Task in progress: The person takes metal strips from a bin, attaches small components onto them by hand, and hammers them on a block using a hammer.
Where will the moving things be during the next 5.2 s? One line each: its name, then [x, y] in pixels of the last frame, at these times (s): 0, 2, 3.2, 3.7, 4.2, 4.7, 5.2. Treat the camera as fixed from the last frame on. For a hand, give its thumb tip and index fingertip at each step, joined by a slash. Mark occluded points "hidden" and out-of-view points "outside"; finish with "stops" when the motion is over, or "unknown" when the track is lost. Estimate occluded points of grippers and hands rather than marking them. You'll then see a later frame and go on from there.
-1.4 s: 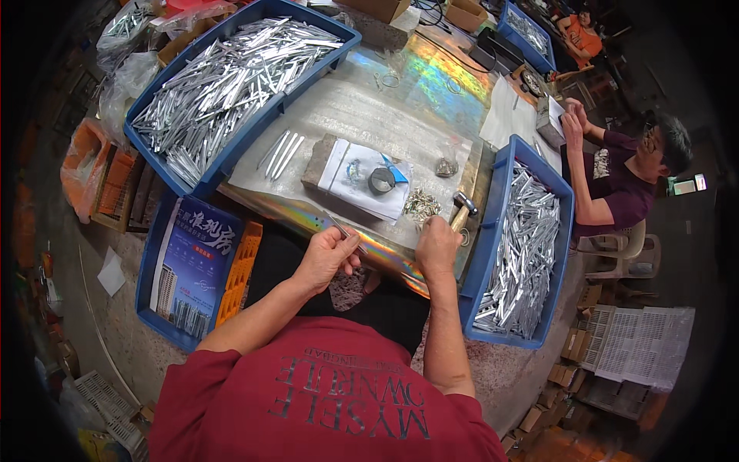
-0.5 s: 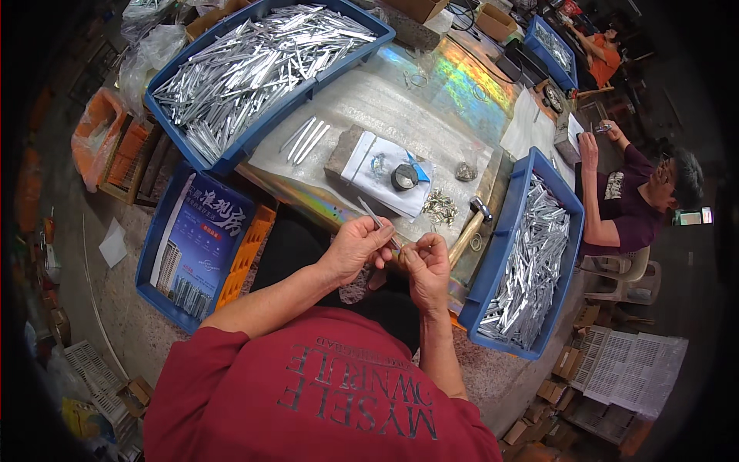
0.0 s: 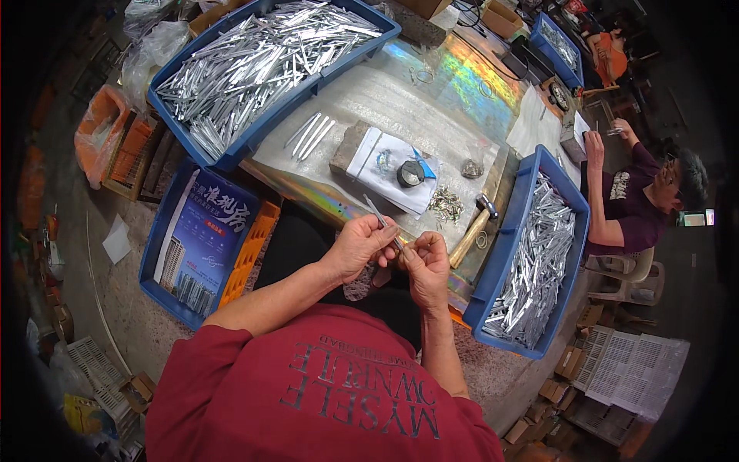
wooden-handled hammer: [475, 230] [475, 230] [475, 230] [479, 230] [522, 190] [578, 208] [486, 208]
silver metal strip: [383, 222] [392, 152] [418, 179] [418, 189] stops
left hand: [394, 226]/[397, 230] [402, 161]/[404, 161] [415, 172]/[416, 167] stops
right hand: [408, 249]/[418, 242] [413, 250]/[412, 244] [407, 210]/[420, 190] [469, 240]/[481, 228] [498, 245]/[527, 207] [527, 258]/[555, 219] [477, 231]/[487, 210]

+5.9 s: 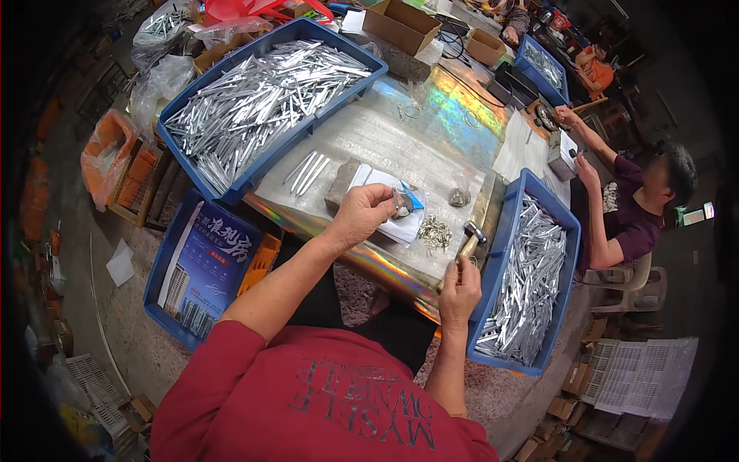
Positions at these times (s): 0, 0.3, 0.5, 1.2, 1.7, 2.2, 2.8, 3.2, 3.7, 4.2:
silver metal strip: [395, 203] [406, 227] [397, 237] hidden hidden hidden hidden hidden hidden hidden
silver metal strip: hidden hidden hidden hidden hidden hidden [307, 199] [369, 256] [382, 277] [378, 280]
left hand: [403, 201]/[403, 208] [401, 230]/[399, 234] [398, 246]/[394, 245] [339, 212]/[336, 209] [305, 183]/[297, 183] [240, 157]/[234, 157] [294, 178]/[299, 175] [360, 239]/[363, 235] [373, 275]/[372, 272] [367, 286]/[369, 282]
right hand: [454, 264]/[462, 253] [408, 242]/[417, 226] [397, 240]/[403, 233] [396, 253]/[399, 236] [403, 264]/[400, 254] [402, 271]/[397, 265] [388, 273]/[383, 266] [385, 277]/[375, 280] [400, 282]/[401, 284] [435, 250]/[437, 251]

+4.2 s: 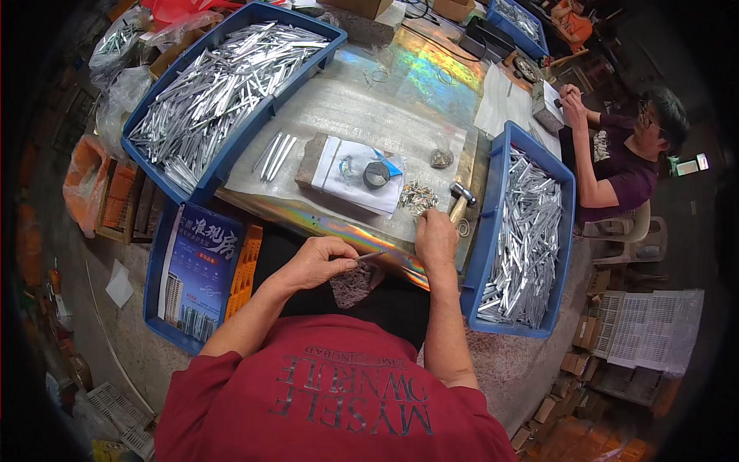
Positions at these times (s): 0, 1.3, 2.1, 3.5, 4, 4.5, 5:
silver metal strip: [365, 258] [377, 232] [352, 217] [353, 225] [345, 217] [365, 228] [361, 223]
left hand: [355, 265]/[356, 261] [377, 249]/[377, 254] [360, 229]/[364, 226] [365, 237]/[368, 231] [356, 226]/[359, 221] [366, 243]/[364, 240] [360, 238]/[360, 237]
right hand: [423, 218]/[426, 218] [389, 242]/[386, 248] [380, 243]/[372, 245] [382, 237]/[368, 234] [379, 239]/[373, 246] [376, 241]/[371, 248] [373, 241]/[368, 243]

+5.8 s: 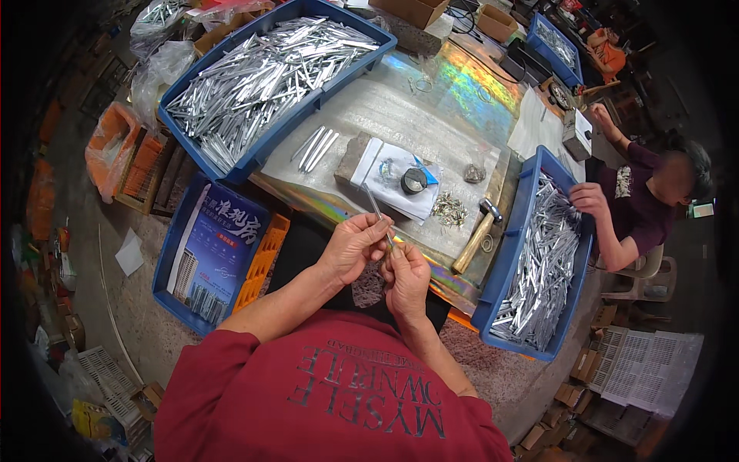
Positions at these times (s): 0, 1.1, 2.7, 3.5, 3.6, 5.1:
wooden-handled hammer: [480, 232] [480, 232] [480, 232] [481, 230] [481, 229] [472, 204]
silver metal strip: [380, 216] [383, 217] [421, 176] [419, 194] stops
left hand: [384, 221]/[389, 222] [391, 229]/[393, 230] [421, 181]/[421, 173] [420, 182]/[418, 174] stops
right hand: [397, 245]/[392, 251] [402, 245]/[395, 250] [439, 166]/[441, 156] [472, 241]/[490, 230] [472, 243]/[491, 232] [471, 240]/[486, 209]

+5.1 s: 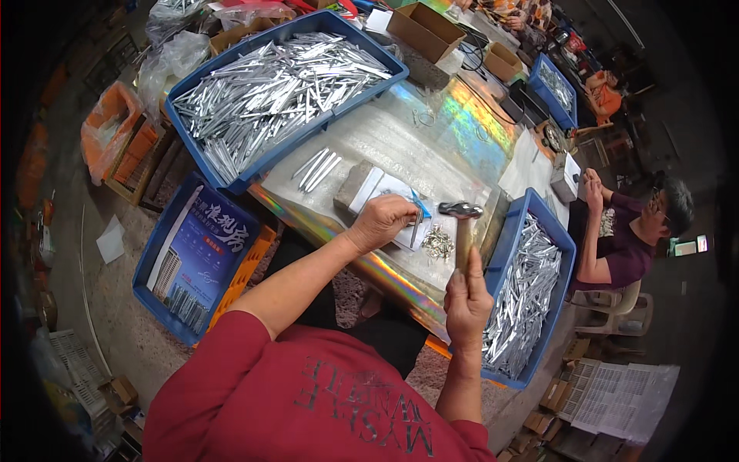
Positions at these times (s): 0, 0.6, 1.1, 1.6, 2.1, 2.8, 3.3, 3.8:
wooden-handled hammer: [463, 243] [468, 265] stops
silver metal strip: [415, 229] [402, 203] [411, 263] [401, 274] hidden hidden hidden hidden
left hand: [413, 218]/[415, 212] [410, 201]/[410, 200] [404, 258]/[401, 254] [393, 277]/[392, 269] [343, 218]/[339, 218] [309, 181]/[300, 180] [247, 150]/[241, 147] [248, 140]/[250, 137]
right hand: [457, 274]/[475, 247] [459, 276]/[464, 267] [406, 274]/[418, 257] [409, 274]/[412, 274] [411, 266]/[410, 252] [407, 227]/[424, 202] [400, 221]/[420, 195] [402, 228]/[427, 203]

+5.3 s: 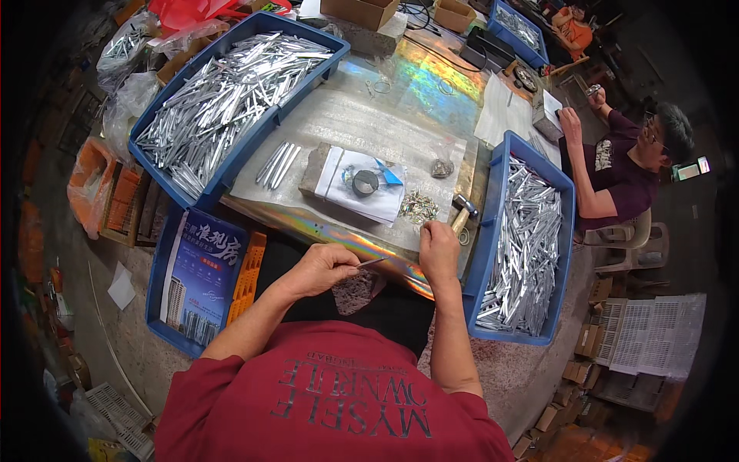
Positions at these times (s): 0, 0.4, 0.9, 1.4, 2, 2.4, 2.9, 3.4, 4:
silver metal strip: [365, 264] [365, 263] [363, 245] [378, 244] [376, 247] [365, 241] [348, 234] [353, 244] [342, 164]
small brass component: hidden hidden [425, 232] [385, 257] [371, 258] [368, 256] [364, 257] [367, 257] hidden
left hand: [356, 274]/[358, 267] [357, 274]/[358, 268] [362, 262]/[364, 257] [380, 262]/[381, 262] [370, 264]/[366, 267] [366, 261]/[366, 263] [355, 240]/[354, 244] [361, 251]/[359, 247] [354, 171]/[352, 170]
right hand: [425, 228]/[428, 227] [421, 226]/[425, 227] [425, 231]/[423, 232] [396, 246]/[393, 253] [380, 257]/[383, 256] [374, 264]/[377, 267] [374, 259]/[368, 265] [372, 256]/[366, 261] [380, 255]/[373, 254]

